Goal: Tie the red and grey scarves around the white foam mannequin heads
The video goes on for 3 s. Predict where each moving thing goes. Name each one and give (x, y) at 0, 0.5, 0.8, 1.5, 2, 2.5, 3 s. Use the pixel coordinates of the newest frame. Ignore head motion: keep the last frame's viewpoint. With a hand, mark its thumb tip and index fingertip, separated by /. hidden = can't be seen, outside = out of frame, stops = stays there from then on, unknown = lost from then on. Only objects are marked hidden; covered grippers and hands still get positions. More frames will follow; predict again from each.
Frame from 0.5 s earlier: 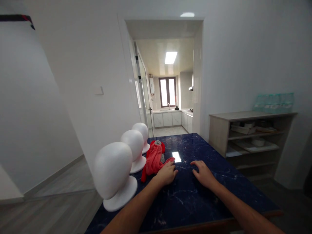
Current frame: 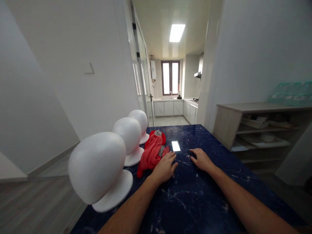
red scarf: (153, 153) (153, 153) (153, 153) (154, 148) (156, 144) (155, 149) (155, 149)
left hand: (178, 164)/(178, 156) (176, 165)/(175, 156) (177, 165)/(176, 156) (160, 164)/(161, 162) (162, 155)/(163, 149) (182, 168)/(176, 172) (175, 162)/(175, 165)
right hand: (191, 156)/(189, 151) (189, 158)/(187, 156) (189, 158)/(188, 155) (189, 158)/(188, 155) (189, 157)/(188, 154) (190, 155)/(190, 155) (192, 154)/(192, 157)

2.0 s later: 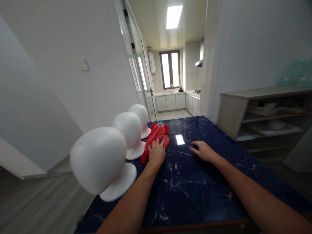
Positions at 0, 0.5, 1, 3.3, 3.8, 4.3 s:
left hand: (164, 148)/(164, 141) (184, 159)/(177, 163) (177, 154)/(177, 156) unknown

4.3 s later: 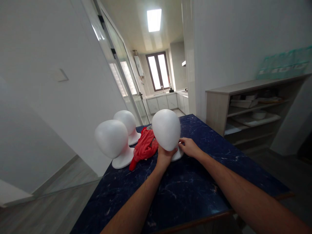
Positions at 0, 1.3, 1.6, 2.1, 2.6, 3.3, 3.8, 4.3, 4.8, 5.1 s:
red scarf: (145, 146) (145, 152) (146, 168) (145, 171) (131, 172) (105, 160) (161, 148) (160, 170) (136, 171) (166, 113)
right hand: (180, 144)/(175, 142) (186, 141)/(183, 138) (186, 141)/(182, 139) (187, 141)/(184, 139) (187, 141)/(184, 139) (188, 128)/(185, 124) (165, 144)/(151, 135) (172, 138)/(162, 126) outside/(128, 228) (197, 129)/(197, 133)

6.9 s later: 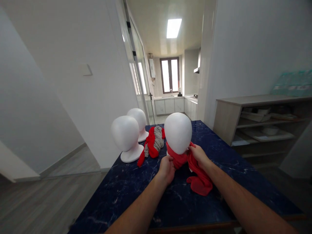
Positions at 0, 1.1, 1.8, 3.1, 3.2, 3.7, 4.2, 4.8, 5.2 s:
red scarf: (186, 161) (185, 163) (184, 164) (179, 158) (179, 159) (178, 158) (177, 157) (184, 155) (189, 152)
left hand: (176, 158)/(180, 151) (182, 162)/(183, 155) (183, 162)/(183, 156) (181, 159)/(181, 153) (178, 159)/(179, 155) (178, 158)/(179, 156) (179, 160)/(180, 154) (174, 160)/(169, 146) (173, 164)/(167, 146)
right hand: (187, 147)/(186, 147) (186, 154)/(188, 150) (182, 155)/(184, 150) (186, 159)/(184, 153) (187, 158)/(186, 155) (188, 158)/(187, 157) (183, 165)/(184, 165) (193, 153)/(192, 156) (209, 142)/(208, 147)

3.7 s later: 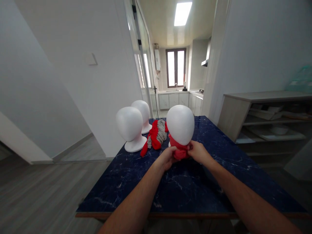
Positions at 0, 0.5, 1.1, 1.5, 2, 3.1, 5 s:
red scarf: (180, 151) (179, 150) (186, 148) (191, 146) (190, 146) (189, 145) (207, 124)
white foam mannequin head: (180, 128) (180, 128) (180, 128) (180, 128) (180, 128) (187, 127) (205, 112)
left hand: (180, 151)/(181, 149) (181, 152)/(182, 146) (175, 153)/(172, 138) (174, 156)/(169, 139) unknown
right hand: (190, 152)/(189, 150) (184, 157)/(186, 158) (196, 146)/(194, 149) (212, 137)/(211, 141) (205, 138)/(202, 131) (190, 146)/(194, 136) (209, 128)/(215, 121)

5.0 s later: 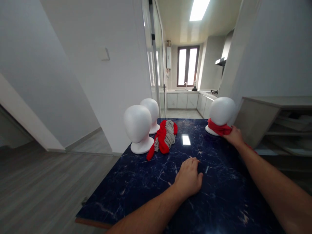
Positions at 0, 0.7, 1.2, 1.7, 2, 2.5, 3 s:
white foam mannequin head: (138, 128) (138, 128) (138, 128) (133, 125) (130, 123) (188, 137) (189, 139)
left hand: (202, 174)/(201, 163) (199, 171)/(200, 162) (143, 155)/(135, 153) unknown
right hand: (223, 134)/(231, 127) (208, 151)/(209, 151) (209, 148)/(210, 150) stops

